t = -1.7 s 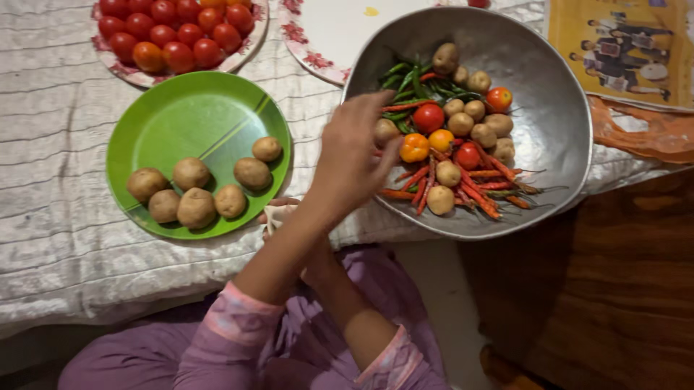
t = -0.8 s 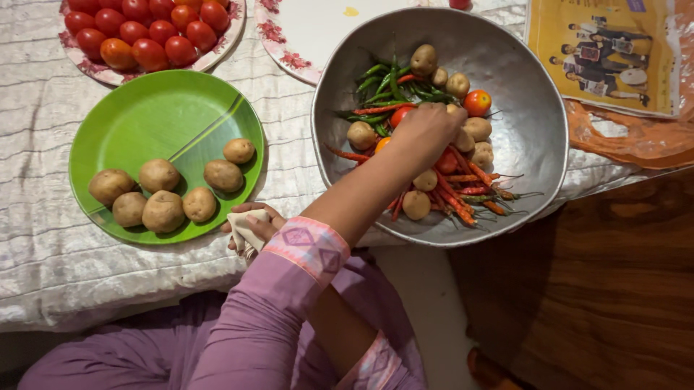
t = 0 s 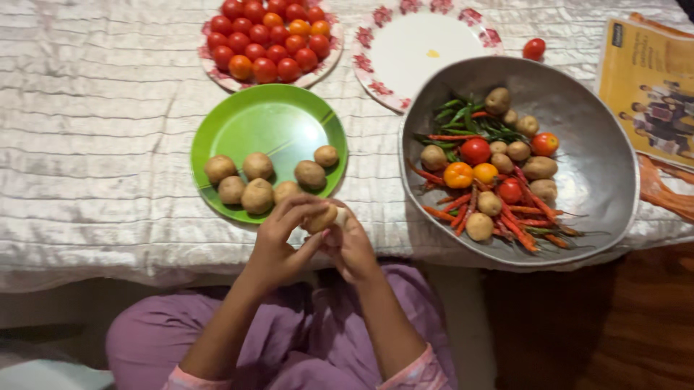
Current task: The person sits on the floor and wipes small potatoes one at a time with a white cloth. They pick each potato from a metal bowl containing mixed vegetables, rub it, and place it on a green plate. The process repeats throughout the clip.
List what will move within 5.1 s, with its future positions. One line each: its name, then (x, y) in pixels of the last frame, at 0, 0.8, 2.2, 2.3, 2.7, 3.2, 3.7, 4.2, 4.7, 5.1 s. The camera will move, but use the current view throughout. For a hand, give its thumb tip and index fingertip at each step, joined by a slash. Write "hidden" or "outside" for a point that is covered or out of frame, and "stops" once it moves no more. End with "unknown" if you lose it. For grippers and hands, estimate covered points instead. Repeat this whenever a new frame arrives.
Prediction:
white cloth: (340, 218) (341, 222) (329, 226) stops
small oval potato: (320, 218) (311, 236) (299, 234) (298, 234) (300, 229) (302, 228) (307, 238) (301, 235) (307, 245) (303, 237)
left hand: (326, 236)/(323, 209) (314, 259)/(308, 230) (309, 253)/(295, 219) (309, 253)/(298, 221) (307, 251)/(298, 218) (307, 246)/(297, 219) (317, 259)/(300, 225) (311, 254)/(295, 220) (319, 265)/(301, 229) (316, 258)/(299, 222)
right hand: (329, 219)/(324, 203) (339, 223)/(333, 210) (326, 229)/(318, 215) (319, 240)/(316, 215) (321, 233)/(316, 211) (332, 229)/(320, 212) stops

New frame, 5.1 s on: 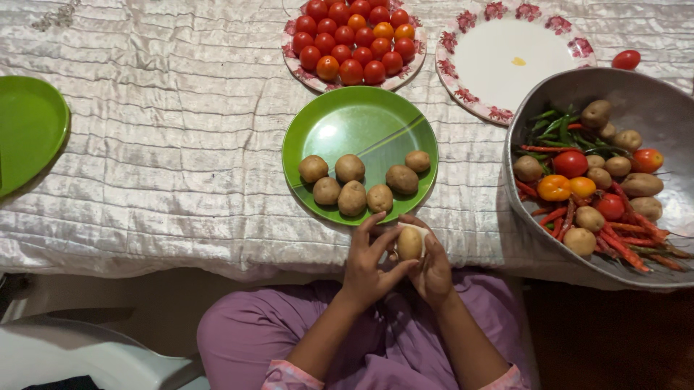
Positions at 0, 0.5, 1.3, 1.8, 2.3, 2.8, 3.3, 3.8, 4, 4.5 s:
small oval potato: (409, 244) (408, 253) (404, 249) (406, 261) (406, 259) (400, 246) (413, 261) (406, 253) stops
left hand: (415, 265)/(399, 228) (408, 264)/(405, 237) (401, 258)/(396, 237) (399, 261)/(394, 237) (414, 271)/(400, 246) (403, 256)/(389, 239) (421, 281)/(407, 242) (409, 271)/(395, 240) (410, 273)/(394, 240) (406, 264)/(396, 240)
right hand: (431, 232)/(404, 216) (423, 239)/(404, 218) (422, 232)/(402, 219) (415, 232)/(400, 223) (422, 232)/(403, 227) (415, 242)/(402, 223) (420, 240)/(404, 226) (404, 263)/(397, 227) (405, 257)/(397, 226) (411, 244)/(396, 225)

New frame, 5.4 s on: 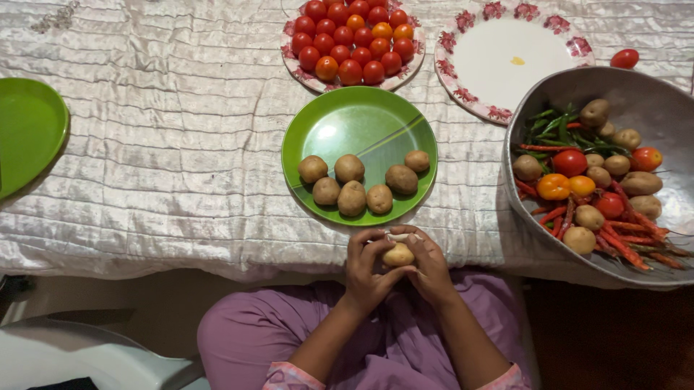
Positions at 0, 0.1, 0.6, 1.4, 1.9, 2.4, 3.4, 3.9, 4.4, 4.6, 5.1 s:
white cloth: (400, 237) (401, 237) (406, 234) (410, 237) (411, 237) (410, 233) (409, 249) (412, 251) (413, 241) (414, 243) (414, 233)
small oval potato: (398, 255) (398, 254) (398, 246) (394, 244) (401, 245) (401, 240) (401, 238) (400, 243) (400, 249) (402, 249) (405, 240)
left hand: (413, 268)/(390, 243) (413, 268)/(389, 243) (404, 260)/(382, 229) (399, 255)/(382, 233) (396, 260)/(391, 239) (402, 257)/(391, 233) (402, 254)/(393, 229) (403, 259)/(396, 236) (402, 263)/(398, 239) (402, 264)/(399, 240) (404, 259)/(395, 231)
right hand: (413, 234)/(394, 230) (413, 237)/(394, 230) (410, 244)/(395, 224) (411, 247)/(393, 224) (407, 254)/(395, 220) (411, 244)/(397, 215) (422, 235)/(397, 220) (421, 233)/(400, 228) (401, 250)/(399, 225) (387, 265)/(397, 226) (418, 238)/(398, 220)

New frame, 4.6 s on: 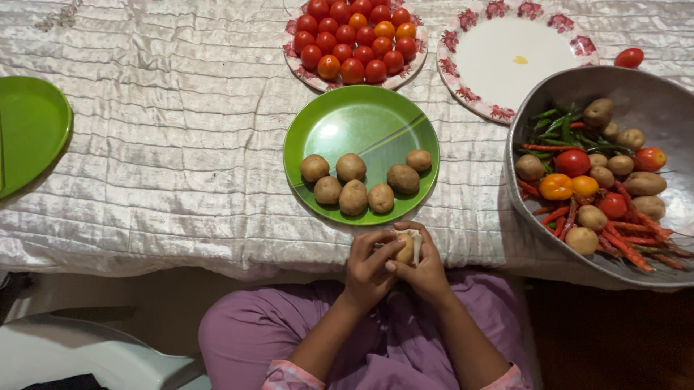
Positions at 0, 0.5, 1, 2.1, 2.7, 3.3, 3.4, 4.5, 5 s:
white cloth: (415, 243) (415, 233) (409, 239) (410, 241) (406, 232) (412, 236) (412, 236) (419, 234) (428, 231)
small oval potato: (403, 249) (406, 240) (391, 238) (398, 238) (398, 245) (400, 231) (399, 232) (428, 132) (418, 136)
left hand: (403, 264)/(400, 240) (405, 259)/(396, 231) (402, 252)/(377, 223) (398, 251)/(384, 222) (402, 262)/(389, 249) (398, 255)/(391, 231) (399, 255)/(384, 227) (434, 133)/(423, 120) (451, 132)/(445, 115)
right hand: (388, 264)/(398, 226) (420, 238)/(399, 220) (408, 241)/(397, 223) (419, 240)/(400, 220) (415, 235)/(397, 221) (409, 244)/(400, 213) (405, 246)/(399, 215) (418, 226)/(413, 214) (428, 220)/(422, 210)

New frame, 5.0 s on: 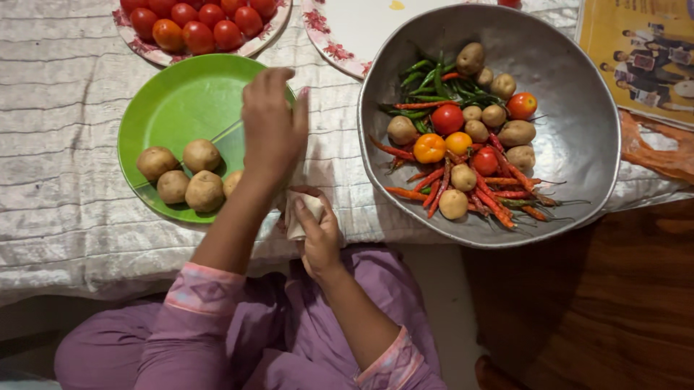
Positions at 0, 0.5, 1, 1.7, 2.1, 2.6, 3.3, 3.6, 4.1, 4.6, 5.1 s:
white cloth: (303, 213) (284, 198) (280, 210) (281, 223) (268, 224) (270, 220) (280, 220) (271, 229) (268, 223) (264, 231) (262, 226)
small round potato: (401, 130) (392, 152) (380, 182) (253, 230) (260, 241) (261, 236) (257, 238) (256, 240) (248, 235) (251, 240) (245, 239)
left hand: (304, 97)/(293, 77) (404, 136)/(404, 132) (370, 203)/(371, 164) (252, 249)/(237, 221) (257, 259)/(244, 232) (254, 255)/(235, 228) (259, 261)/(233, 228) (256, 261)/(237, 230) (249, 255)/(231, 226) (250, 261)/(236, 230) (251, 260)/(229, 226)
right hand: (299, 202)/(296, 191) (284, 228)/(286, 198) (289, 216)/(285, 189) (273, 226)/(271, 206) (259, 237)/(263, 203) (267, 241)/(266, 207) (282, 224)/(273, 209) (249, 246)/(259, 212) (266, 230)/(260, 208) (240, 257)/(257, 215) (264, 238)/(256, 217)

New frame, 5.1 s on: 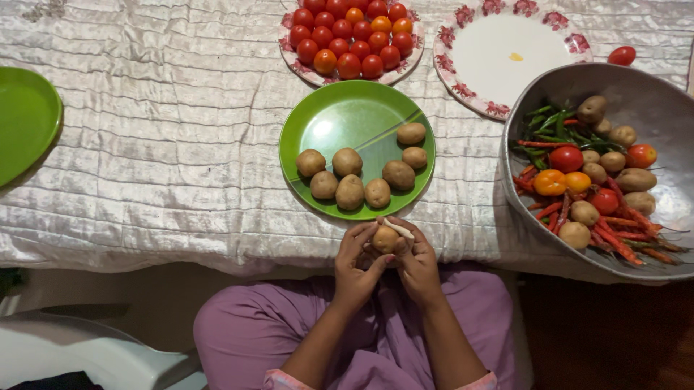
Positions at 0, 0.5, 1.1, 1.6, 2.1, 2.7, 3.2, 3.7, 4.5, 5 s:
white cloth: (399, 230) (405, 230) (399, 229) (418, 236) (417, 224) (412, 218) (412, 216) (412, 220) (405, 219) (412, 223)
small round potato: (385, 238) (389, 240) (388, 241) (396, 238) (404, 228) (398, 231) (402, 229) (396, 227) (398, 234) (400, 234)
left hand: (391, 257)/(377, 225) (388, 258)/(378, 230) (387, 256)/(379, 229) (394, 253)/(389, 221) (396, 245)/(394, 212) (397, 251)/(390, 220) (399, 249)/(389, 220) (396, 245)/(384, 212) (395, 251)/(390, 222) (398, 252)/(391, 221)
right hand: (404, 239)/(390, 222) (411, 233)/(397, 220) (405, 246)/(390, 220) (418, 237)/(405, 220) (403, 238)/(406, 207) (418, 222)/(405, 206) (415, 233)/(405, 206) (415, 229)/(405, 207) (422, 229)/(401, 208) (421, 236)/(407, 211)

